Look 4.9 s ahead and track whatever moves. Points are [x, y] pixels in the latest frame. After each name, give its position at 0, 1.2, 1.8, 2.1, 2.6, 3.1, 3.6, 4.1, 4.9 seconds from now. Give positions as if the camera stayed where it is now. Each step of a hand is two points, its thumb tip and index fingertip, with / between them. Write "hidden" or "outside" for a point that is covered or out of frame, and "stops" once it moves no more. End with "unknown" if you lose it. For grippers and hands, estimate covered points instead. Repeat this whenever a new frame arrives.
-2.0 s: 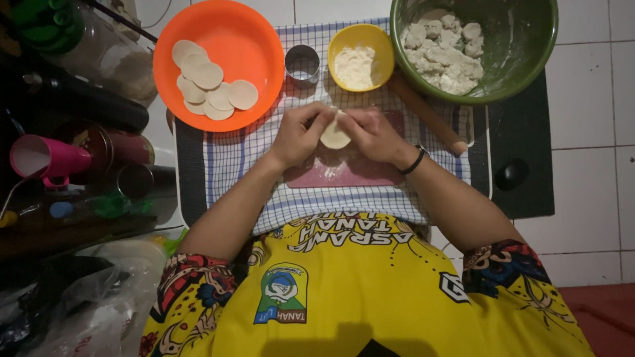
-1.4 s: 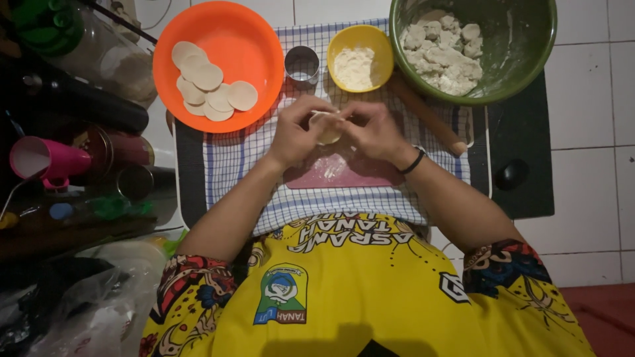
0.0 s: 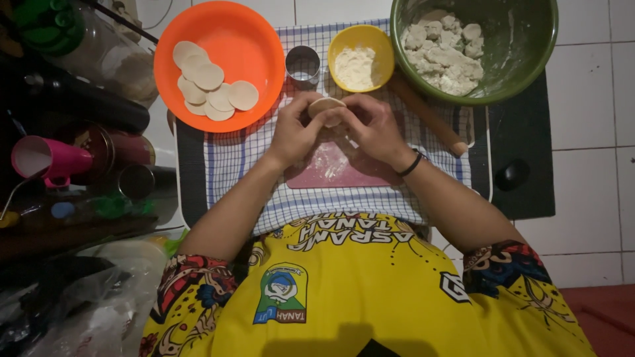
left hand: [338, 113]/[333, 104] [335, 114]/[329, 111] [334, 113]/[331, 110] [329, 111]/[328, 115] [324, 108]/[324, 114] [329, 112]/[328, 115] [329, 108]/[329, 120] [331, 114]/[328, 122] [333, 117]/[329, 118]
right hand: [334, 112]/[334, 107] [331, 124]/[330, 113] [330, 123]/[334, 117] [323, 130]/[329, 126] [322, 129]/[335, 135] [322, 135]/[338, 138] [330, 123]/[333, 123] [329, 134]/[339, 139] [333, 126]/[338, 121]

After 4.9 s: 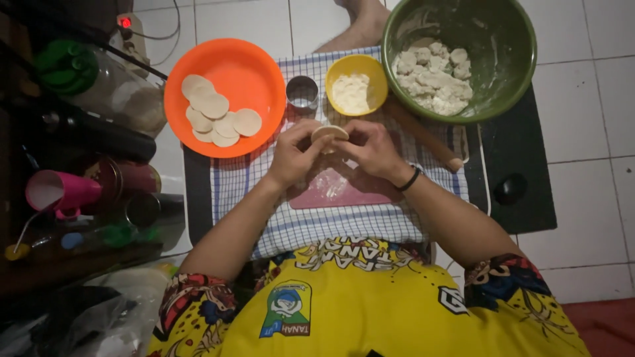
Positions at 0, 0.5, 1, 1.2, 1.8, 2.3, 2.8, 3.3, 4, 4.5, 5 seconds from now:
left hand: [331, 138]/[327, 139] [334, 136]/[330, 134] [335, 136]/[328, 139] [327, 128]/[327, 126] [326, 130]/[325, 140] [332, 126]/[330, 136] [333, 129]/[327, 137] [336, 133]/[330, 138] [337, 129]/[329, 138] [333, 136]/[329, 141] [320, 142]/[314, 140]
right hand: [332, 147]/[336, 142] [332, 140]/[334, 133] [351, 119]/[347, 112] [374, 114]/[370, 98] [366, 157]/[364, 136] [352, 153]/[350, 127] [353, 144]/[349, 122] [357, 147]/[352, 129] [356, 148]/[352, 133] [359, 147]/[353, 135] [373, 136]/[370, 132]

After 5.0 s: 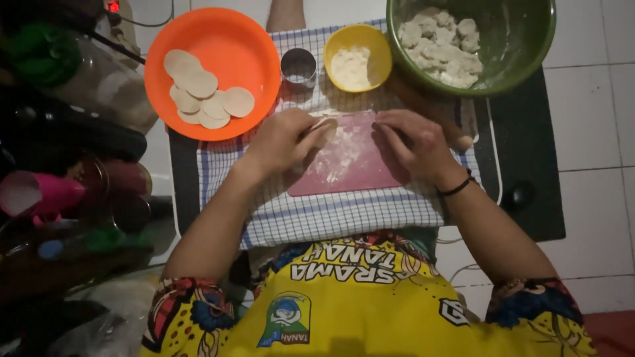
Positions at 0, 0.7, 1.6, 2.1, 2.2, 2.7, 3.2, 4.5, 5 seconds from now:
flat round dough disc: [322, 130] [330, 122] [331, 124] [347, 139] [351, 140] [357, 119] [353, 136] [346, 144] [346, 130]
left hand: [325, 133]/[319, 131] [331, 123]/[326, 126] [331, 123]/[325, 128] [346, 137]/[340, 146] [349, 140]/[349, 142] [330, 116]/[338, 105] [331, 122]/[338, 110] [335, 142]/[347, 119] [326, 125]/[338, 112]
right hand: [381, 127]/[379, 122] [380, 130]/[376, 120] [380, 128]/[376, 121] [365, 155]/[361, 121] [361, 157]/[356, 127] [366, 131]/[362, 117] [358, 156]/[356, 131] [345, 161]/[340, 132] [357, 146]/[353, 142]

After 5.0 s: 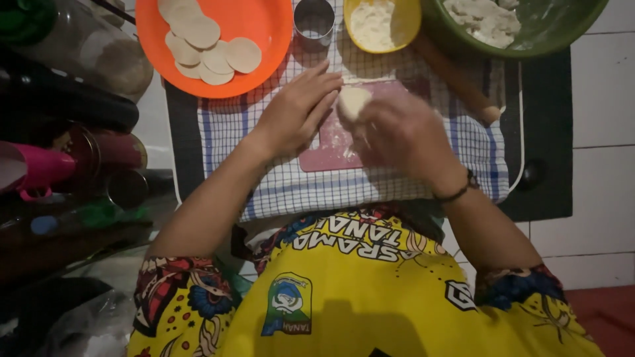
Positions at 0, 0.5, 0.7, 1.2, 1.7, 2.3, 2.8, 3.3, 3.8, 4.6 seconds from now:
flat round dough disc: [354, 104] [351, 117] [359, 127] [362, 128] stops
wooden rolling pin: [456, 80] [456, 80] [456, 80] [456, 80] [457, 76] [459, 90] [421, 107] [422, 107] [414, 103] [415, 103]
left hand: [332, 98]/[345, 82] [338, 106]/[344, 94] [335, 104]/[346, 90] [335, 108]/[346, 91] [354, 146]/[363, 101] [314, 99]/[320, 79] [339, 109]/[340, 93] [351, 134]/[363, 100] [356, 149]/[356, 100] [362, 144]/[359, 106]
right hand: [365, 122]/[361, 117] [338, 142]/[343, 102] [343, 161]/[351, 116] [346, 163]/[360, 116] [459, 110]/[470, 98] [482, 142]/[474, 96] [440, 139]/[431, 103] [441, 142]/[430, 103] [430, 136]/[424, 98] [425, 126]/[423, 98]

